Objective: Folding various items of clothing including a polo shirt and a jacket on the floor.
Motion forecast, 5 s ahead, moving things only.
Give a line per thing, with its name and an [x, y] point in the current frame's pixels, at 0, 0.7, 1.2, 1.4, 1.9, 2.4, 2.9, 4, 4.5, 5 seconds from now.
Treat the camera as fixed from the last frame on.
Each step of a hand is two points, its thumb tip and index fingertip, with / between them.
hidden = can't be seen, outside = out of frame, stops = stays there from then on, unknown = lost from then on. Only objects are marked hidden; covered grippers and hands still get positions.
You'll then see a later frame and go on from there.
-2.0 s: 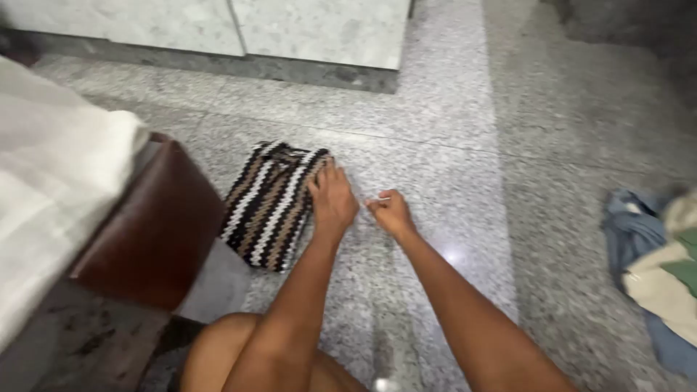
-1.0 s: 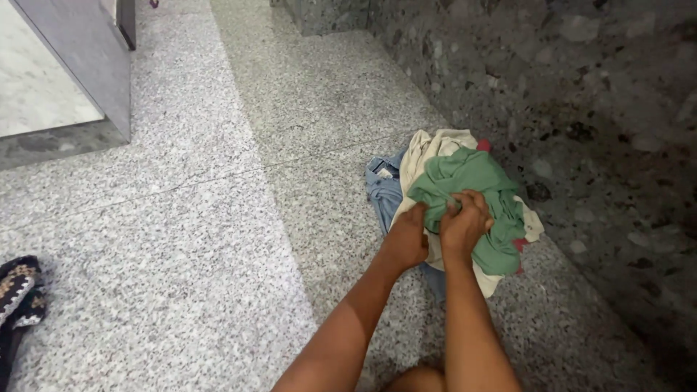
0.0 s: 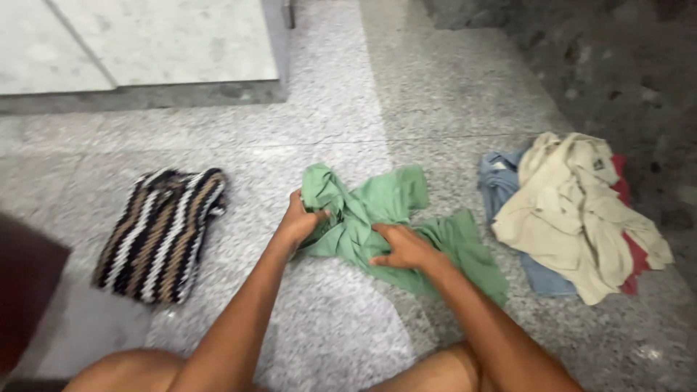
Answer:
green polo shirt: [387, 229] [371, 266] [374, 250] [374, 247] [360, 241] [354, 246] [350, 247] [354, 244] [349, 249] [346, 236]
left hand: [330, 206]/[306, 190] [313, 240]/[322, 223] [304, 211]/[290, 207] [309, 213]/[302, 254] [325, 203]/[317, 196] [327, 219]/[329, 219] [323, 223]/[322, 218] [302, 216]/[302, 213] [329, 221]/[333, 222] [296, 202]/[297, 189]
right hand: [372, 264]/[371, 225] [354, 235]/[360, 234] [376, 204]/[382, 210] [393, 208]/[396, 212] [359, 216]/[354, 227] [402, 203]/[401, 196] [357, 247]/[385, 204] [383, 205]/[370, 211] [349, 234]/[346, 227] [374, 230]/[374, 201]

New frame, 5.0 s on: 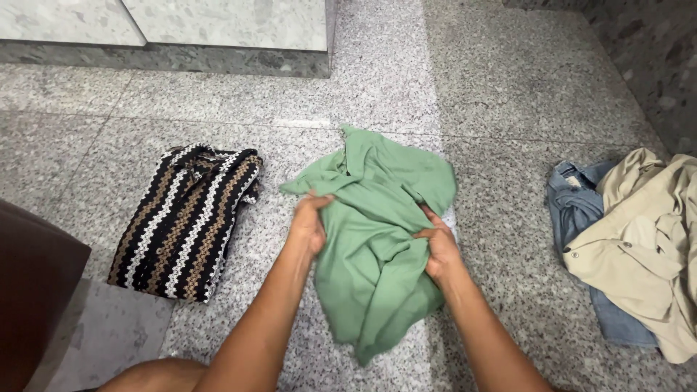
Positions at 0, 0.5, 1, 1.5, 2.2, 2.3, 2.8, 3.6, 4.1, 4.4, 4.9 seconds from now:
green polo shirt: [376, 234] [366, 224] [367, 222] [366, 224] [367, 227] [366, 225] [372, 244] [379, 235] [374, 236] [374, 232] [371, 238]
left hand: [332, 196]/[333, 180] [319, 208]/[277, 198] [353, 211]/[360, 220] [340, 229]/[343, 232] [322, 254]/[327, 243] [315, 244]/[323, 251] [318, 247]/[298, 260] [327, 205]/[288, 184] [304, 197]/[289, 180] [409, 262]/[390, 228] [323, 196]/[312, 191]
right hand: [415, 237]/[416, 202] [404, 220]/[429, 212] [405, 229]/[394, 221] [420, 229]/[423, 222] [418, 238]/[406, 239] [419, 244]/[415, 243] [421, 264]/[443, 250] [395, 229]/[415, 211] [401, 214]/[407, 215] [422, 224]/[419, 200] [401, 230]/[424, 214]

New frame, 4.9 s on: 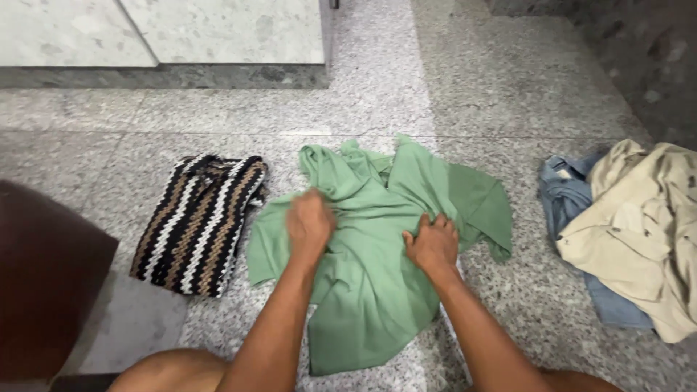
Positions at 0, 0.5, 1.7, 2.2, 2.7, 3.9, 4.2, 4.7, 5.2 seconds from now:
green polo shirt: [376, 245] [360, 236] [384, 227] [386, 227] [381, 213] [397, 235] [400, 225] [400, 211] [398, 211]
left hand: [328, 207]/[318, 203] [282, 225]/[253, 211] [368, 241]/[343, 200] [369, 287]/[385, 247] [323, 241]/[328, 227] [346, 273]/[346, 254] [345, 224]/[346, 223] [354, 247]/[354, 216] [306, 203]/[316, 202]
right hand: [404, 235]/[425, 219] [364, 242]/[372, 209] [408, 219]/[441, 197] [429, 311]/[420, 241] [454, 242]/[447, 226] [446, 274]/[448, 258] [467, 226]/[460, 225] [455, 249]/[447, 241] [515, 206]/[504, 199]

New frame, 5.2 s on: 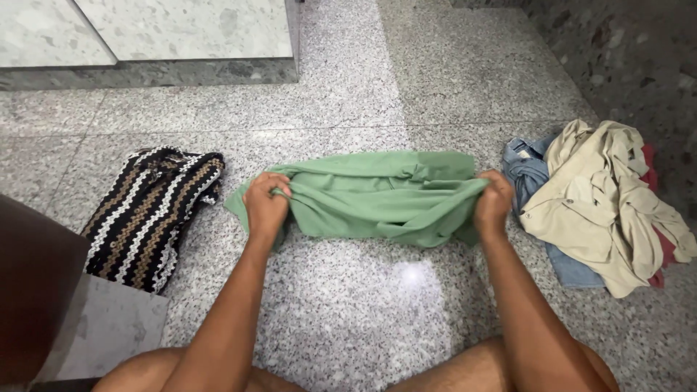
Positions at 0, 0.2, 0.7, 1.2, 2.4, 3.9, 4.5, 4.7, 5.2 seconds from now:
green polo shirt: [372, 199] [367, 211] [366, 225] [377, 211] [376, 212] [371, 223] [364, 231] [362, 225] [365, 218]
left hand: [282, 196]/[292, 195] [280, 217]/[287, 217] [339, 235]/[325, 198] [268, 209]/[259, 214] [277, 234]/[267, 252] [302, 171]/[299, 158] [361, 183]/[351, 159] [364, 182]/[353, 156] [363, 174]/[350, 152]
right hand: [482, 188]/[472, 182] [490, 192]/[485, 187] [383, 235]/[410, 198] [369, 227]/[372, 207] [357, 236]/[363, 202] [371, 170]/[379, 175] [395, 173]/[408, 157] [411, 147]/[419, 125] [405, 150]/[417, 140]

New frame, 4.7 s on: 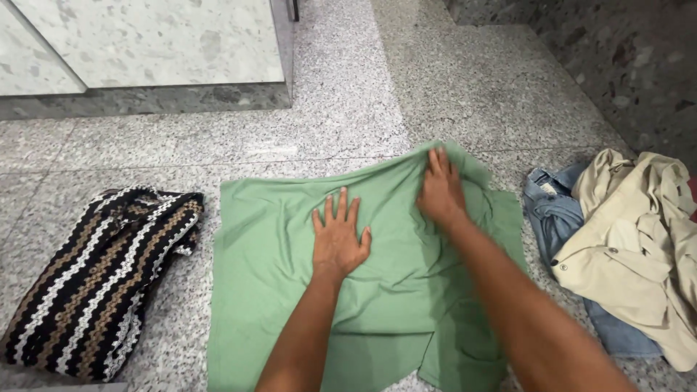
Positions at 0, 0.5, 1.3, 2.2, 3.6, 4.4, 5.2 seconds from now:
green polo shirt: [365, 274] [368, 265] [362, 256] [359, 244] [369, 254] [364, 265] [364, 264]
left hand: [367, 228]/[355, 197] [366, 218]/[351, 191] [374, 233]/[359, 210] [367, 315]/[341, 279] [346, 295]/[338, 299] [462, 264]/[452, 233] [457, 265]/[444, 232]
right hand: [419, 184]/[428, 160] [411, 185]/[425, 174] [388, 219]/[399, 199] [488, 280]/[504, 278] [436, 272]/[454, 255] [538, 238]/[540, 239] [478, 247]/[496, 225]

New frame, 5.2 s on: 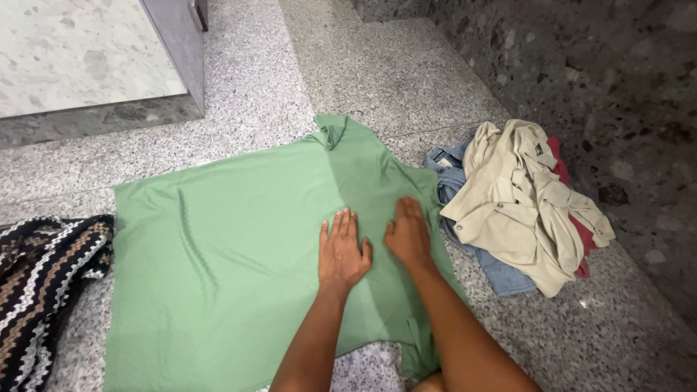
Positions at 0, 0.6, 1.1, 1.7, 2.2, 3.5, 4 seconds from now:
green polo shirt: [285, 256] [304, 253] [309, 243] [308, 230] [303, 231] [282, 241] [285, 244]
left hand: [365, 240]/[351, 212] [227, 260]/[200, 241] [168, 250]/[149, 244] [160, 195]/[132, 180] [206, 188]/[177, 162] [190, 277]/[158, 261] [166, 307]/[111, 310]
right hand: [391, 221]/[405, 199] [370, 223]/[384, 196] [273, 205]/[278, 186] [292, 153]/[310, 127] [286, 152]/[297, 128] [333, 243]/[346, 213] [353, 252]/[366, 224]

